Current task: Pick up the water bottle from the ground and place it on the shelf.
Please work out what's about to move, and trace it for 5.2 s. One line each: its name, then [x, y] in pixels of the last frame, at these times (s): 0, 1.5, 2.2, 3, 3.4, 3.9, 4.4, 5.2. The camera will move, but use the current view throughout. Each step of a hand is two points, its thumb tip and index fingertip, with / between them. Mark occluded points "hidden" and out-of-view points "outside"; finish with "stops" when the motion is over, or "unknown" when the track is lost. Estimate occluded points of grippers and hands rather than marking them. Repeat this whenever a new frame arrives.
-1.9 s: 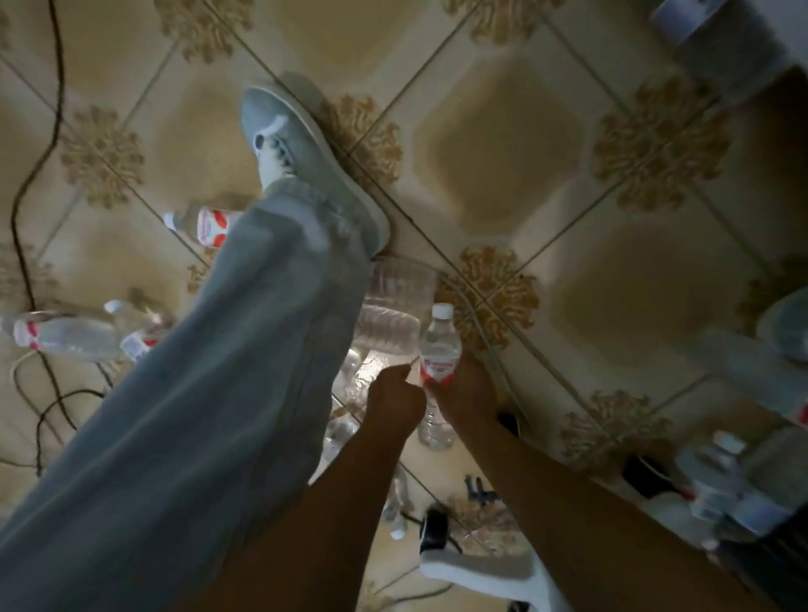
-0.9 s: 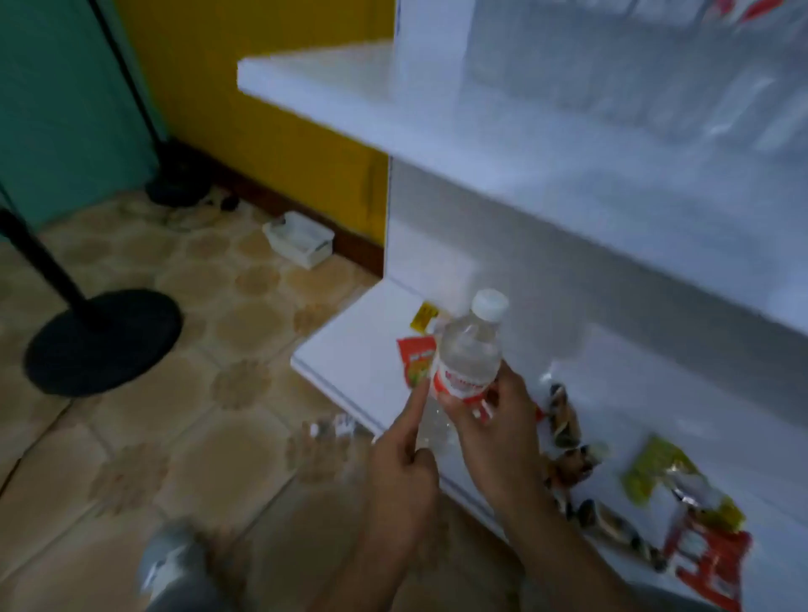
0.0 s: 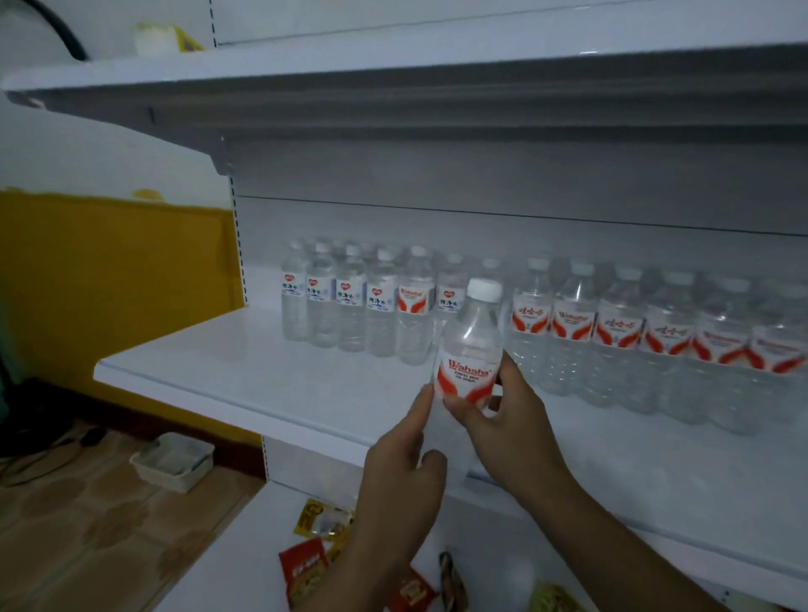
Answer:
red-label water bottle: [466, 372] [576, 362] [532, 326] [531, 334] stops
red-label water bottle: [414, 305] [414, 305] [414, 305] [414, 305] [414, 303] [424, 313] [612, 375] [676, 393]
left hand: [433, 460]/[441, 376] [556, 430]/[547, 374] [478, 425]/[463, 416] [383, 409]/[377, 381] [372, 392]/[370, 368] [376, 387]/[378, 363] [589, 428]/[588, 375] [623, 453]/[610, 390]
right hand: [442, 391]/[469, 348] [548, 386]/[579, 335] [520, 344]/[550, 313] [397, 386]/[423, 358] [392, 336]/[421, 321] [403, 345]/[420, 329] [556, 435]/[594, 368] [620, 446]/[656, 397]

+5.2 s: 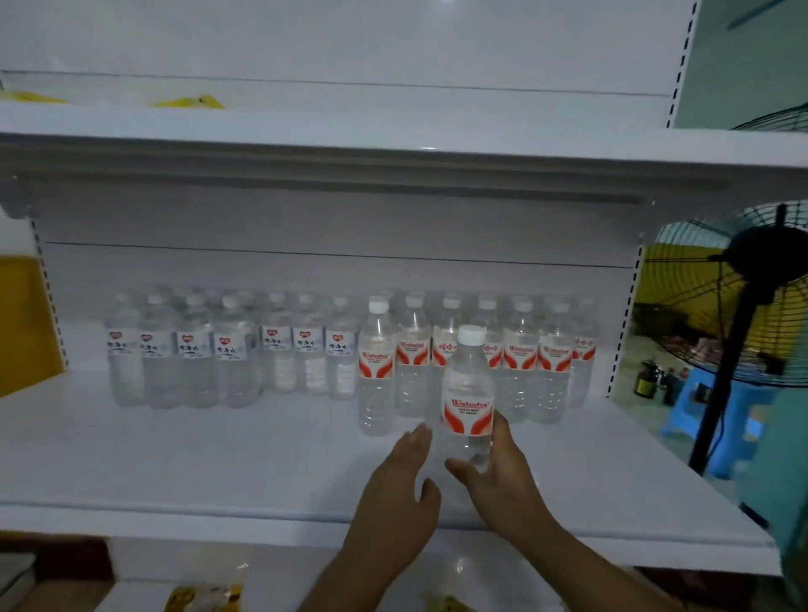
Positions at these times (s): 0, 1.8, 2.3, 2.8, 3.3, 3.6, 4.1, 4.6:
red-label water bottle: [468, 406] [421, 369] stops
white-label water bottle with heart logo: hidden hidden hidden outside outside outside outside [655, 575]
left hand: [436, 466]/[425, 411] outside outside unknown
right hand: [440, 459]/[465, 409] outside outside outside outside outside outside [599, 579]/[629, 475]

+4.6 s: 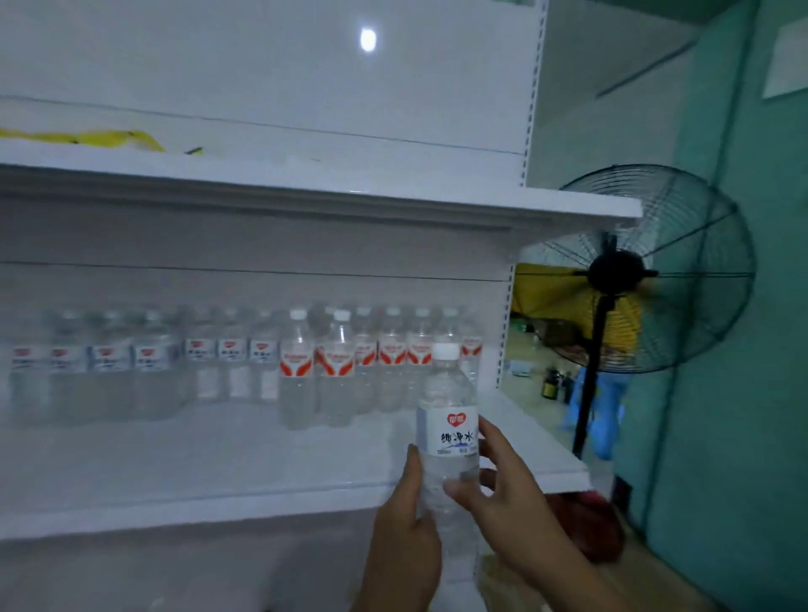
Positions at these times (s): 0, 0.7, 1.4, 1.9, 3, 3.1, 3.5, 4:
white-label water bottle with heart logo: [448, 442] [257, 422] [189, 372] [195, 362] stops
left hand: [435, 498]/[436, 440] [238, 508]/[248, 430] [172, 487]/[168, 514] [161, 480]/[171, 487] unknown
right hand: [441, 476]/[461, 407] [251, 474]/[268, 403] [179, 402]/[207, 363] [188, 405]/[221, 392] unknown

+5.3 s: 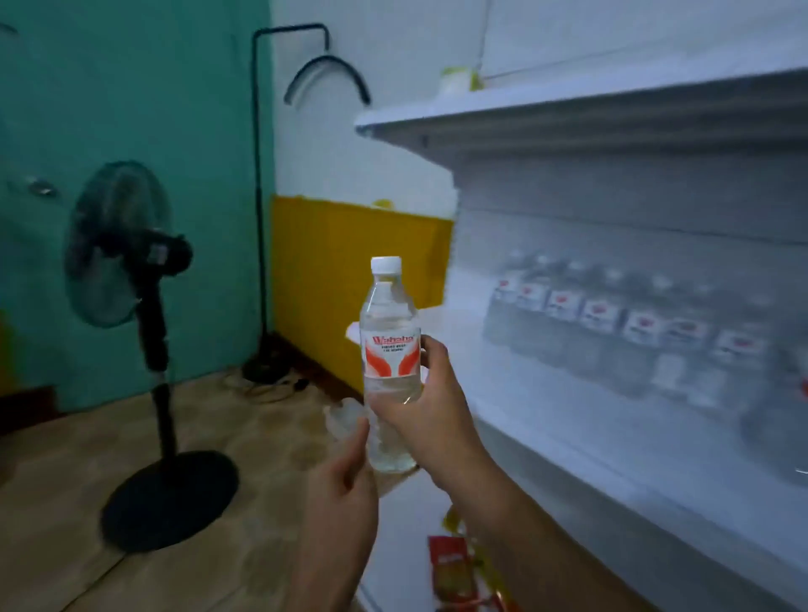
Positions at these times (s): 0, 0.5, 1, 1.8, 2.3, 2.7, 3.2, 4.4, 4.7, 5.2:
red-label water bottle: [391, 363] outside outside outside outside stops
red-label water bottle: hidden hidden hidden hidden hidden hidden outside [213, 514] [588, 405] outside
left hand: [371, 456]/[381, 401] outside outside outside outside/[551, 560] outside outside outside/[174, 583] [560, 575]/[544, 447] outside
right hand: [362, 391]/[402, 339] outside outside outside [601, 537]/[619, 479] outside outside [169, 564]/[211, 507] [549, 431]/[589, 387] outside

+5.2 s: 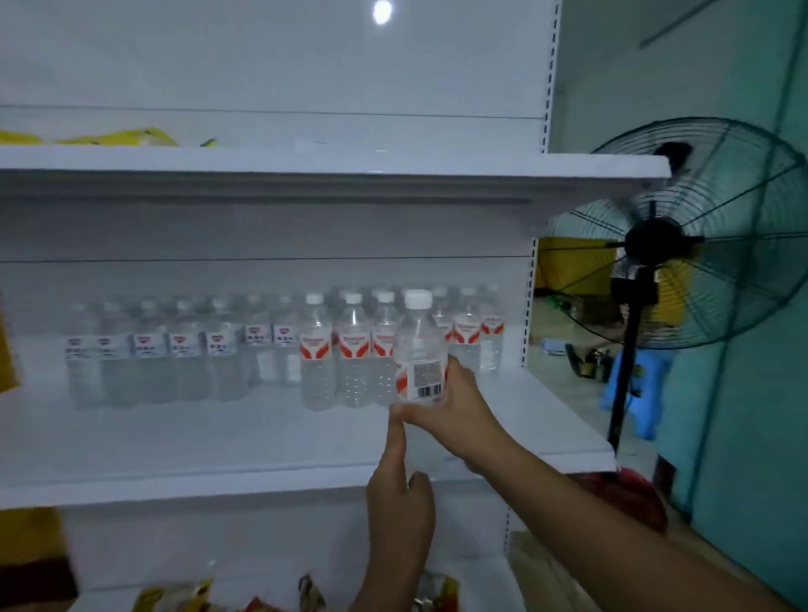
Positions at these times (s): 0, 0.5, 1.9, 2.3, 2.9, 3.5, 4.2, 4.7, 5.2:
red-label water bottle: [420, 372] [452, 371] [417, 344] stops
white-label water bottle with heart logo: hidden hidden hidden hidden hidden hidden outside [183, 417] [209, 382]
left hand: [410, 474]/[392, 403] [452, 466]/[436, 403] [178, 592]/[179, 534] unknown
right hand: [385, 410]/[409, 369] [439, 393]/[454, 362] [214, 492]/[227, 448] unknown

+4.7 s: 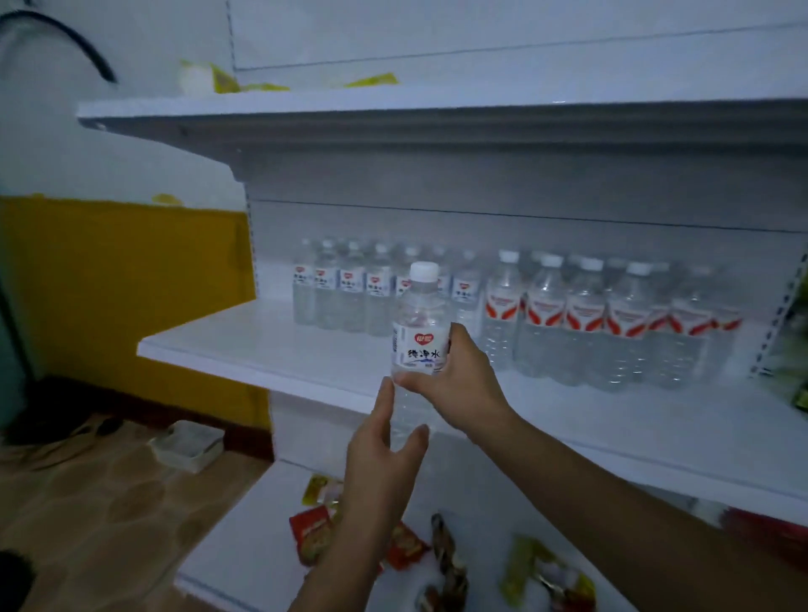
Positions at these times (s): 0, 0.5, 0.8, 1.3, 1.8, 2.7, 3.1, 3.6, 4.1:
white-label water bottle with heart logo: [420, 350] [417, 322] [404, 297] [410, 295] [441, 300] [425, 294] hidden hidden hidden
left hand: [426, 426]/[392, 372] [422, 386]/[397, 340] [398, 370]/[379, 345] [394, 375]/[379, 357] [427, 381]/[411, 363] [312, 415]/[297, 400] outside outside outside
right hand: [391, 377]/[423, 339] [409, 350]/[425, 316] [397, 318]/[413, 297] [404, 314]/[419, 302] [435, 317]/[450, 303] [353, 358]/[369, 341] outside outside unknown

